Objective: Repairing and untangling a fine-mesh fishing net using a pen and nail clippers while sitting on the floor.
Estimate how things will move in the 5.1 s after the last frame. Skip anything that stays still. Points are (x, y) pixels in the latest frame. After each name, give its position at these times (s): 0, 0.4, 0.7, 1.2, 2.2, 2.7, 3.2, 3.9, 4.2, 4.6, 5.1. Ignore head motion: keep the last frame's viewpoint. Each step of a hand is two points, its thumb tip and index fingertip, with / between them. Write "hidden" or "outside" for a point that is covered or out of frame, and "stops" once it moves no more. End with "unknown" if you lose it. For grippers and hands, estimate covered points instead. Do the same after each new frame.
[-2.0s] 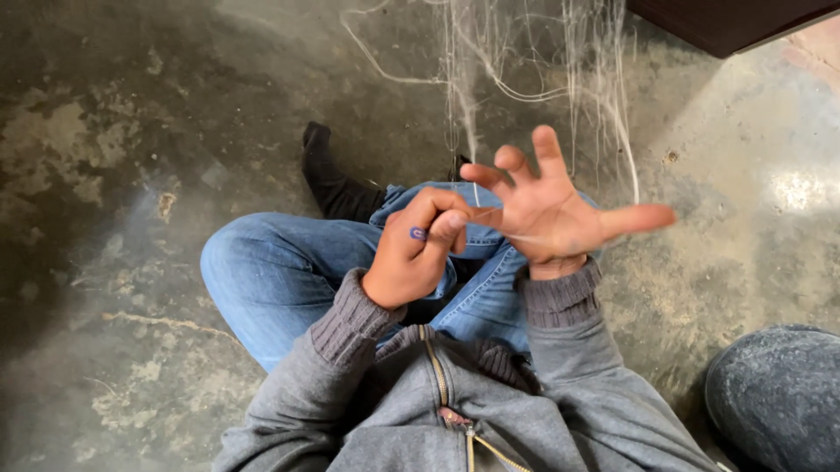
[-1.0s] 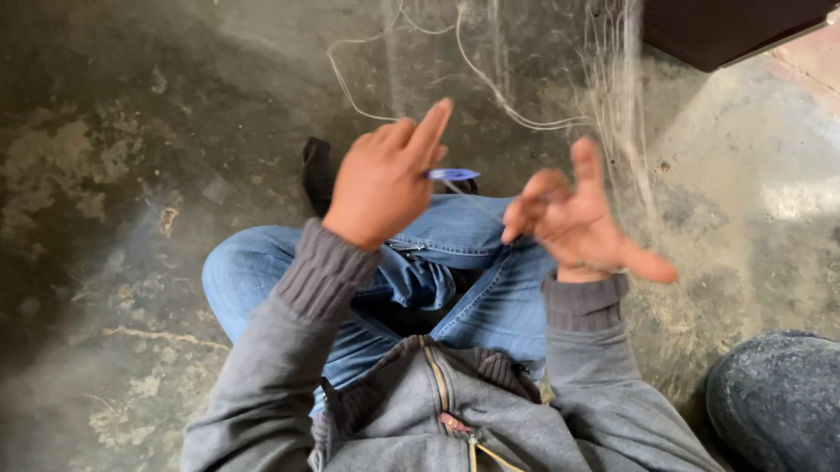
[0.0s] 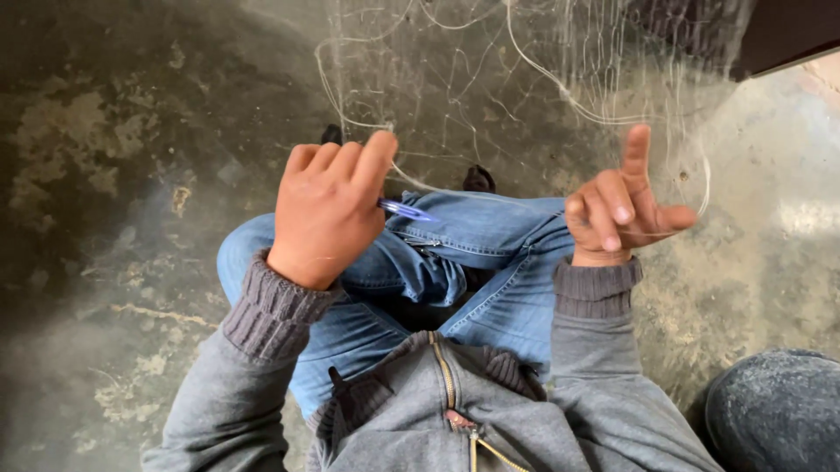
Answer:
blue pen-like netting needle: (394, 207) (393, 192) (385, 206) (398, 142) (350, 176) (364, 178) (365, 149) (382, 190) (412, 198) (437, 217) (423, 226)
fine-mesh fishing net: (518, 85) (547, 85) (559, 85) (574, 79) (460, 43) (535, 34) (587, 33) (538, 33) (567, 36) (526, 43) (521, 55)
left hand: (354, 182)/(384, 154) (390, 153)/(402, 98) (409, 165)/(436, 148) (459, 131)/(463, 154) (405, 159)/(424, 145) (418, 161)/(436, 151) (417, 122)/(426, 124) (423, 149)/(434, 149) (443, 165)/(453, 158) (462, 173)/(476, 173) (453, 184)/(454, 192)
right hand: (693, 218)/(638, 130) (685, 241)/(596, 145) (666, 260)/(565, 167) (633, 202)/(635, 165) (493, 125)/(487, 96) (722, 196)/(603, 106) (803, 198)/(720, 183) (603, 128)/(591, 128) (679, 138)/(685, 124) (609, 166)/(528, 100) (603, 165)/(579, 158)

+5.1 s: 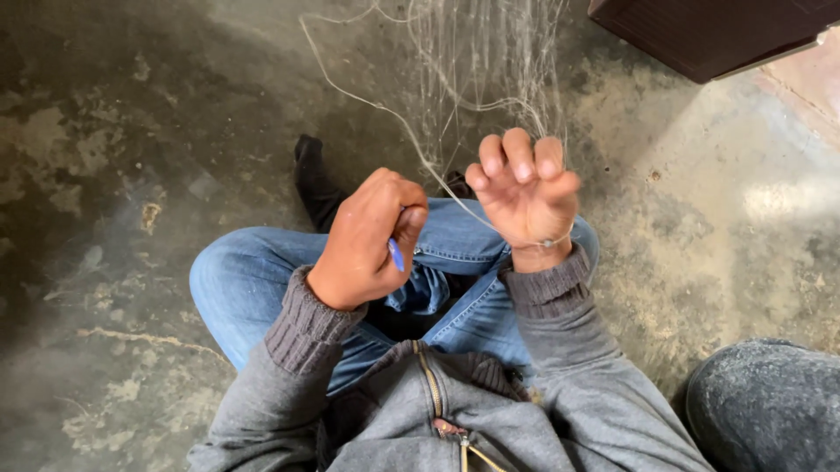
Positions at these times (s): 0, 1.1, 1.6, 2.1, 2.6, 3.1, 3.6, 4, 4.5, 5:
blue pen-like netting needle: (395, 252) (316, 214) (314, 214) (319, 225) (323, 227) (334, 232) (343, 230) (355, 248) (341, 241) (345, 232)
fine-mesh fishing net: (486, 79) (497, 49) (490, 59) (539, 60) (561, 67) (530, 79) (521, 84) (477, 90) (484, 99) (473, 101)
left hand: (423, 209)/(426, 216) (358, 190)/(378, 201) (356, 191)/(376, 204) (366, 204)/(388, 217) (366, 206)/(385, 218) (388, 215)/(402, 226) (396, 213)/(412, 224) (412, 222)/(428, 232) (390, 221)/(408, 231) (386, 218)/(404, 228)
right hand: (572, 184)/(548, 176) (668, 144)/(593, 110) (680, 155)/(542, 114) (704, 187)/(627, 210) outside/(680, 207) (763, 153)/(678, 176) (707, 127)/(632, 147) (506, 245)/(529, 154) (511, 182)/(541, 166) (505, 175)/(522, 172)

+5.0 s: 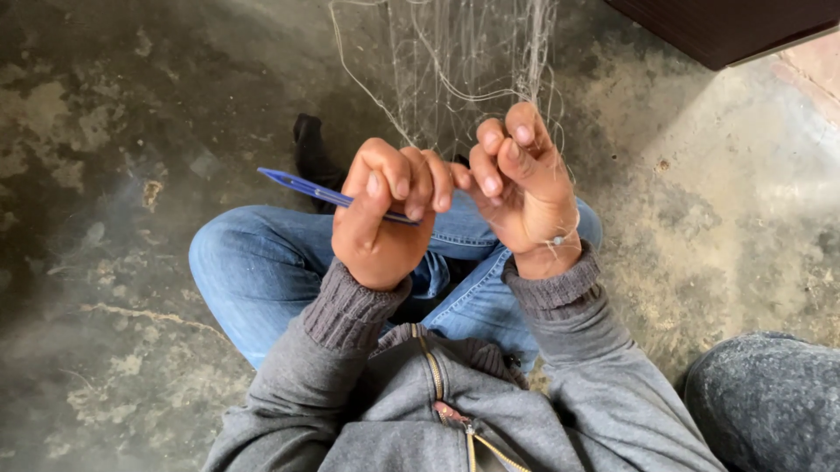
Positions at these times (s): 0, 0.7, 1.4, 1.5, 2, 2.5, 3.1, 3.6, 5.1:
blue pen-like netting needle: (337, 198) (309, 177) (312, 184) (320, 171) (320, 143) (372, 120) (356, 116) (393, 119) (374, 117)
fine-mesh fishing net: (472, 66) (455, 67) (465, 72) (470, 65) (469, 56) (473, 51) (474, 55) (481, 61) (466, 65)
left hand: (379, 183)/(399, 197) (335, 148)/(360, 170) (353, 155)/(376, 173) (366, 136)/(390, 149) (391, 119)/(410, 135) (448, 125)/(461, 122) (422, 114)/(415, 148) (460, 124)/(428, 138) (446, 112)/(439, 130)
right hand: (505, 148)/(523, 146) (499, 142)/(516, 134) (495, 149)/(502, 137) (494, 135)/(499, 130) (500, 99)/(524, 121) (500, 107)/(516, 124) (511, 131)/(519, 142) (510, 153)/(508, 157) (462, 157)/(508, 146)

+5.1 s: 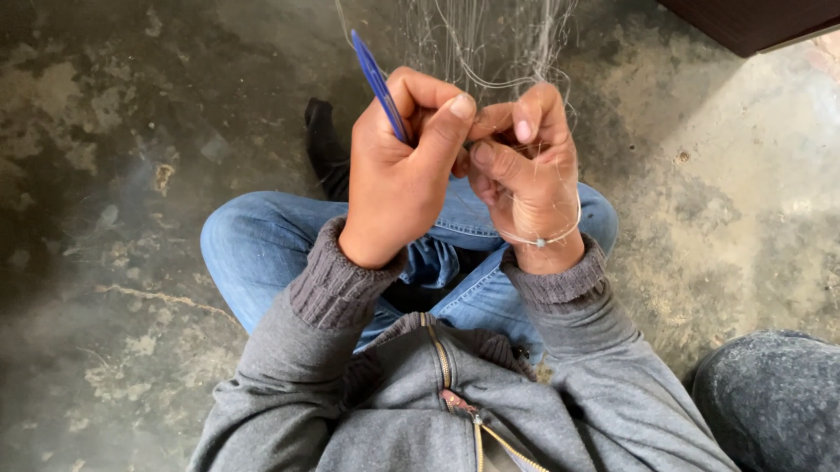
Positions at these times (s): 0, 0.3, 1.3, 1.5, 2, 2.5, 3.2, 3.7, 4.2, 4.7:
blue pen-like netting needle: (388, 105) (385, 101) (313, 129) (311, 134) (317, 151) (305, 150) (363, 120) (417, 109) (413, 114) (407, 111)
fine-mesh fishing net: (486, 50) (479, 46) (514, 59) (535, 62) (542, 49) (550, 40) (594, 34) (630, 31) (624, 33) (618, 35)
left hand: (464, 101)/(456, 118) (461, 98)/(454, 115) (363, 111)/(391, 106) (363, 116)/(387, 114) (375, 136)/(395, 138) (366, 138)/(385, 136) (425, 113)/(443, 111) (479, 106)/(499, 109) (473, 110)/(494, 108) (468, 106)/(490, 106)
right hand: (478, 147)/(527, 137) (481, 143)/(517, 131) (644, 202)/(590, 193) (672, 230)/(663, 179) (715, 182)/(673, 160) (713, 159)/(665, 155) (764, 140)/(687, 146) (806, 139)/(706, 155) (805, 134)/(695, 145) (822, 138)/(692, 142)

